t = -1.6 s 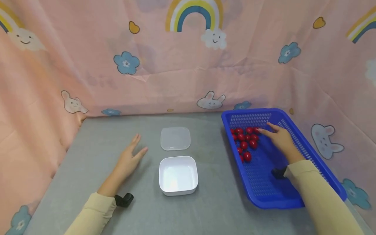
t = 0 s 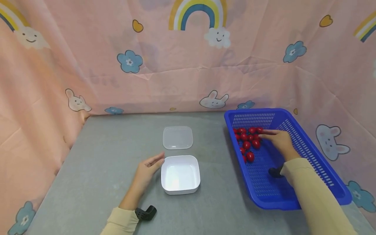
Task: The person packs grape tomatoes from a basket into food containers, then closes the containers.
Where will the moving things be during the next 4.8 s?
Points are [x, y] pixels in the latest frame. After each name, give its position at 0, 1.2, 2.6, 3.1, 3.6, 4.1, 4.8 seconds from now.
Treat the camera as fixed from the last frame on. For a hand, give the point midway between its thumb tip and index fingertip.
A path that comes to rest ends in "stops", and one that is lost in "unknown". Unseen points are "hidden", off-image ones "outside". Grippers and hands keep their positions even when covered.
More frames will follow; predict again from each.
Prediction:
red grape tomato: [258, 138] [257, 137] [257, 123] [248, 122] [244, 120] [241, 120] [234, 123]
right hand: [265, 133] [261, 135] [262, 121] [254, 120] [249, 118] [247, 118] [239, 121]

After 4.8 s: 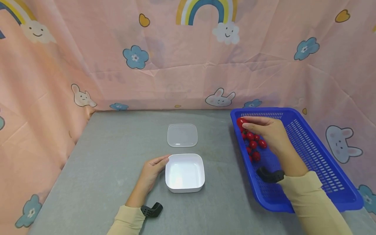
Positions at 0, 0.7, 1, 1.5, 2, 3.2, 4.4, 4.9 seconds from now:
red grape tomato: [241, 123] [231, 128] [226, 132] [217, 139] [209, 147] [193, 159] [178, 164] [174, 166]
right hand: [247, 121] [237, 125] [233, 129] [223, 136] [215, 144] [199, 157] [182, 163] [178, 165]

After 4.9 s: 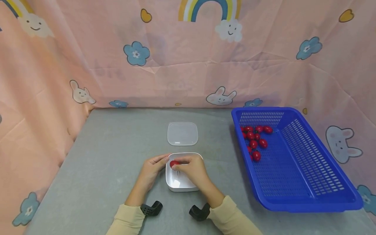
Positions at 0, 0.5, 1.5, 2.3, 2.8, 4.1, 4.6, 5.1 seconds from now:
red grape tomato: [175, 164] [174, 166] [173, 168] [172, 172] stops
right hand: [179, 164] [179, 165] [179, 167] [179, 164] [186, 155] [238, 135] [256, 127] [265, 125]

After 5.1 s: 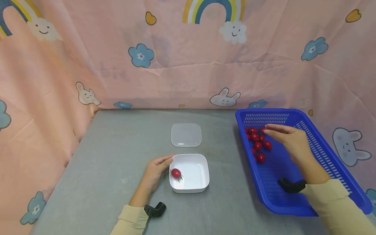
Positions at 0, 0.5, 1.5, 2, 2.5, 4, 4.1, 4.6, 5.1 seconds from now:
red grape tomato: [268, 145] [268, 145] [268, 145] [267, 144] hidden [225, 133] [222, 133] [210, 139] [198, 145]
right hand: [269, 127] [275, 130] [275, 138] [272, 141] unknown

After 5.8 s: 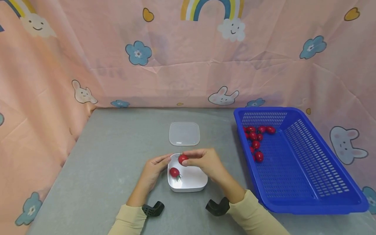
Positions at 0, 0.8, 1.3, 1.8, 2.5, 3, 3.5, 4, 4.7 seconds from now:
red grape tomato: [183, 159] [180, 164] stops
right hand: [188, 157] [184, 162] [182, 164] [182, 164] [184, 158] [216, 132] [260, 115] [271, 117] [278, 123]

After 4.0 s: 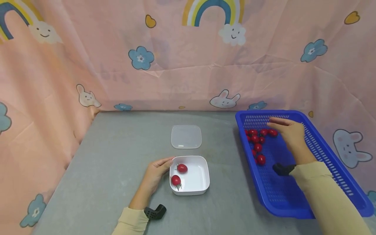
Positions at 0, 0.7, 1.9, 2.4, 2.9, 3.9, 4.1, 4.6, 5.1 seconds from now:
red grape tomato: [273, 133] [273, 133] [272, 124] [263, 117] [251, 112] [217, 132] [208, 138] [197, 151] [189, 156]
right hand: [273, 120] [280, 126] [277, 122] [269, 114] [257, 110] [223, 130] [215, 136] [203, 149] [196, 153]

